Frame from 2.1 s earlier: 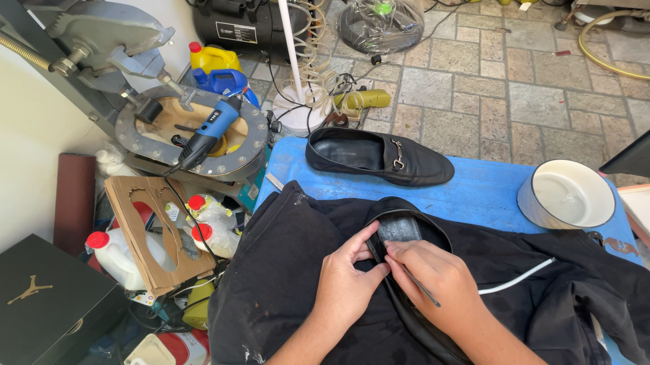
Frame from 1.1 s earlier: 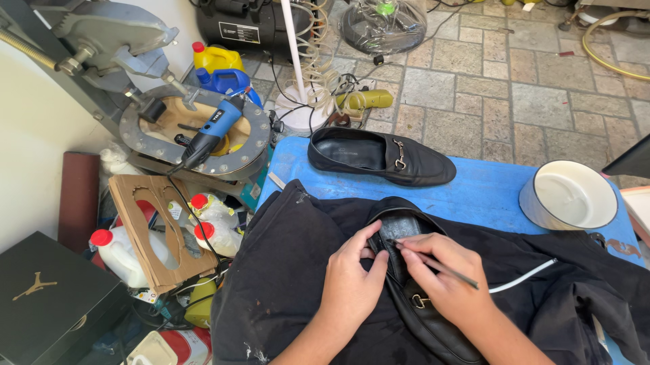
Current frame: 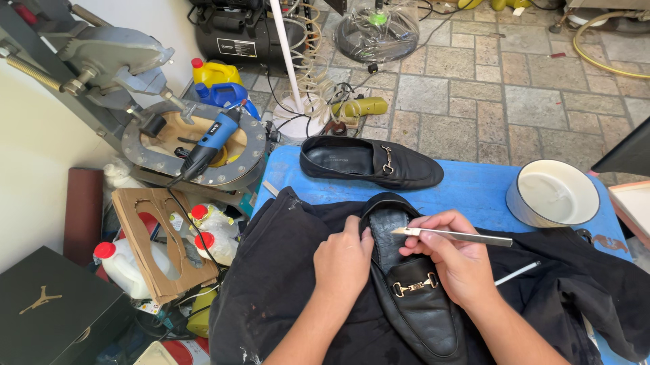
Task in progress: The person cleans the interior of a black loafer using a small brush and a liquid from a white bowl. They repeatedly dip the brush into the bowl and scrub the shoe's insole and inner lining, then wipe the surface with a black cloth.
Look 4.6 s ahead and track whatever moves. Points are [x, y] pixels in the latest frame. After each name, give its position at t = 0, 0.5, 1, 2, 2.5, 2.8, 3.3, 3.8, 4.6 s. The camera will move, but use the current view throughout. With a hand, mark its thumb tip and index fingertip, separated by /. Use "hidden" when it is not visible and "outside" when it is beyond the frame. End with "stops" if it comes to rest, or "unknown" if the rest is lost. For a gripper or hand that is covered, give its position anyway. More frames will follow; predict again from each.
black loafer with metal buckle: [411, 279] [413, 278] [410, 280] [406, 280] [369, 279] [377, 269] [375, 267] [398, 258] [396, 262]
metal scalpel: [452, 235] [478, 228] [454, 231] [526, 238] [488, 329] [533, 311] stops
white toothbrush: [502, 281] [502, 281] [502, 281] [502, 281] [502, 281] [502, 281] [500, 282] [527, 246] [596, 194]
left hand: [370, 230]/[359, 229] [373, 238]/[364, 229] [365, 243]/[358, 221] [347, 228]/[344, 236] [367, 220]/[380, 198] [389, 223]/[392, 201] [385, 239]/[375, 202] [404, 238]/[404, 209] [394, 226]/[408, 206]
right hand: [426, 232]/[425, 227] [457, 221]/[457, 216] [426, 222]/[433, 208] [486, 226]/[481, 216] [508, 360]/[488, 328] [519, 279]/[495, 249] [504, 301]/[489, 282] [540, 262]/[531, 248] [601, 215]/[596, 201]

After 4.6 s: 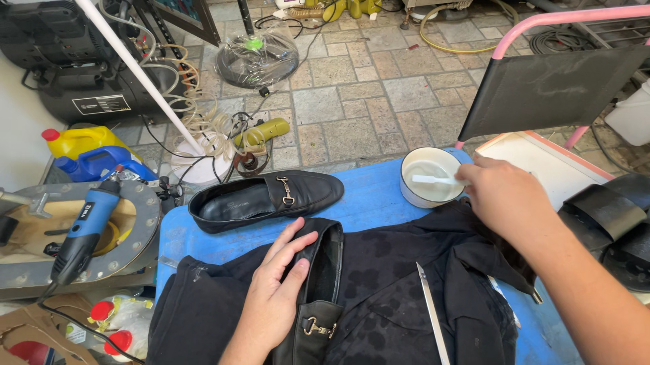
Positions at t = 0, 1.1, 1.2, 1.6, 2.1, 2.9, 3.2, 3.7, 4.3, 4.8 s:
black loafer with metal buckle: [315, 299] [325, 284] [326, 283] [320, 289] [310, 299] [305, 307] stops
white toothbrush: [456, 181] [478, 175] [476, 169] [476, 179] [388, 263] [359, 266] [346, 298] [350, 288] [343, 277] [340, 300]
left hand: [305, 263]/[313, 237] [307, 267]/[314, 240] [309, 267]/[316, 241] [300, 262]/[317, 241] [304, 271]/[318, 240] [300, 278]/[316, 243] [300, 277]/[315, 242] [303, 279]/[316, 244] stops
right hand: [471, 193]/[465, 182] [478, 181]/[484, 176] [473, 177]/[478, 173] [484, 185]/[474, 175] [403, 270]/[393, 256] [374, 278]/[366, 268] [358, 314]/[354, 305] [357, 296]/[358, 285] [351, 281]/[356, 277] [346, 301]/[350, 294]

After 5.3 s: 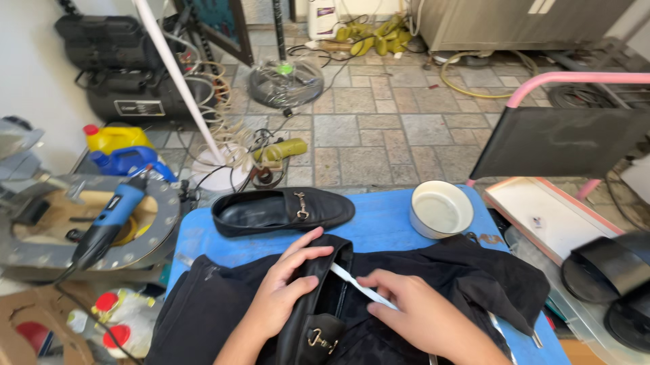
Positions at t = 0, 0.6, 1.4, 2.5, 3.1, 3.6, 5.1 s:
white toothbrush: [366, 291] [457, 224] [459, 211] [357, 296] [367, 282] [375, 288] [367, 294]
left hand: [313, 283]/[330, 253] [311, 284]/[329, 253] [309, 283]/[326, 249] [312, 281]/[327, 246] [311, 283]/[325, 246] [309, 284]/[324, 246] [304, 281]/[317, 239]
right hand: [373, 311]/[364, 283] [465, 235]/[461, 219] [466, 232]/[461, 211] [351, 296]/[348, 277] [371, 284]/[347, 280] [373, 286]/[374, 291] [363, 302]/[361, 292]

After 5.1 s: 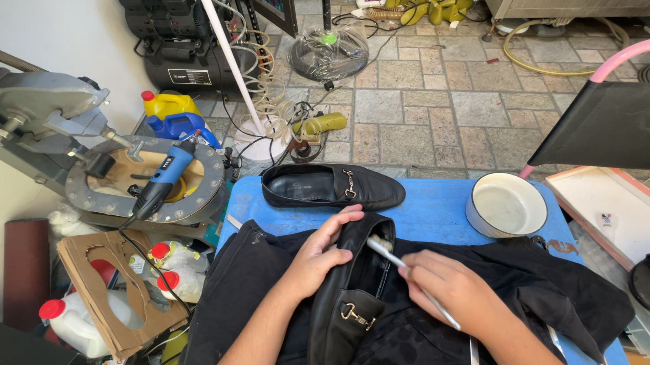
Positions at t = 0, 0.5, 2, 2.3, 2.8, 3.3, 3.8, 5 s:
black loafer with metal buckle: [351, 292] [356, 292] [363, 285] [376, 297] [377, 304] stops
white toothbrush: [412, 279] [421, 273] [414, 267] [451, 264] [553, 208] [567, 216] [393, 276] [404, 240]
left hand: [347, 256]/[363, 216] [352, 256]/[368, 216] [336, 241]/[341, 198] [346, 258]/[349, 215] [355, 242]/[354, 224] [349, 236]/[352, 225] [350, 231]/[348, 222] [354, 232]/[352, 209]
right hand: [406, 286]/[406, 276] [413, 277]/[411, 270] [413, 274]/[407, 256] [439, 263]/[440, 255] [543, 207]/[551, 205] [562, 210]/[554, 207] [392, 296]/[386, 274] [398, 239]/[402, 234]

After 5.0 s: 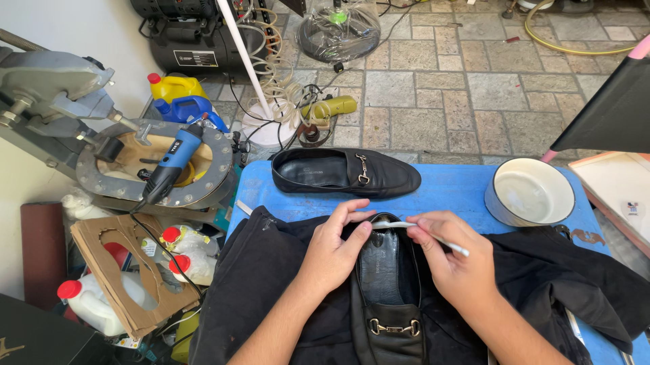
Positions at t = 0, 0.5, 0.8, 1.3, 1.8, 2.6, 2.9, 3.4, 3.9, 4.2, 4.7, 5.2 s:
black loafer with metal buckle: [387, 297] [387, 296] [388, 295] [387, 296] [389, 298] [402, 289] [404, 303] [397, 302] [395, 301] stops
white toothbrush: [421, 232] [419, 248] [419, 254] [406, 275] [395, 272] [481, 250] [601, 208] [608, 188] [505, 240] [388, 270] [405, 271] [408, 263]
left hand: [369, 223]/[367, 199] [363, 218]/[368, 198] [367, 226]/[373, 207] [371, 228]/[372, 207] [351, 210]/[363, 197] [340, 229]/[342, 195] [354, 237]/[359, 223] [336, 214]/[367, 216] [326, 210]/[371, 207] [325, 207]/[369, 204] [329, 209]/[368, 204] [333, 209]/[368, 206]
right hand: [415, 231]/[420, 226] [408, 250]/[408, 242] [417, 265]/[410, 256] [411, 293]/[399, 276] [404, 291]/[385, 277] [497, 262]/[490, 255] [596, 206]/[595, 196] outside/[629, 201] [549, 253]/[526, 243] [411, 296]/[397, 285] [423, 283]/[409, 277] [435, 272]/[420, 273]

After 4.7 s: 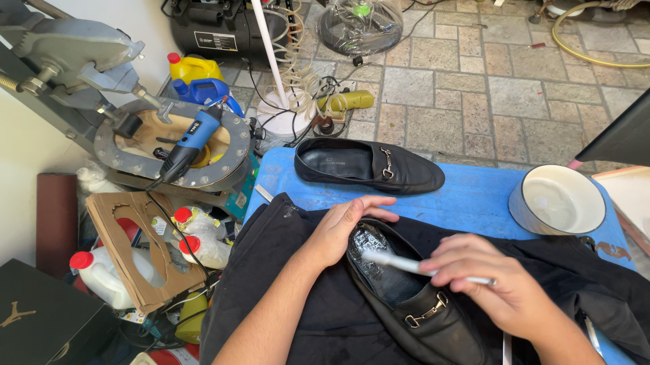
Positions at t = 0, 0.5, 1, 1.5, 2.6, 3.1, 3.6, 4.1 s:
white toothbrush: [428, 270] [430, 262] [433, 279] [450, 261] [409, 263] [419, 291] [461, 278] [598, 214]
left hand: [357, 199]/[392, 200] [360, 200]/[392, 201] [364, 202]/[393, 203] [368, 203]/[393, 206] [368, 249]/[343, 225] [348, 249]/[347, 217] [362, 239]/[354, 217] [371, 215]/[369, 210]
right hand: [445, 283]/[432, 276] [458, 273]/[441, 272] [464, 274]/[455, 287] [474, 262]/[462, 270] [432, 284]/[412, 274] [440, 302]/[424, 299] [500, 283]/[477, 284] [613, 211]/[599, 215]

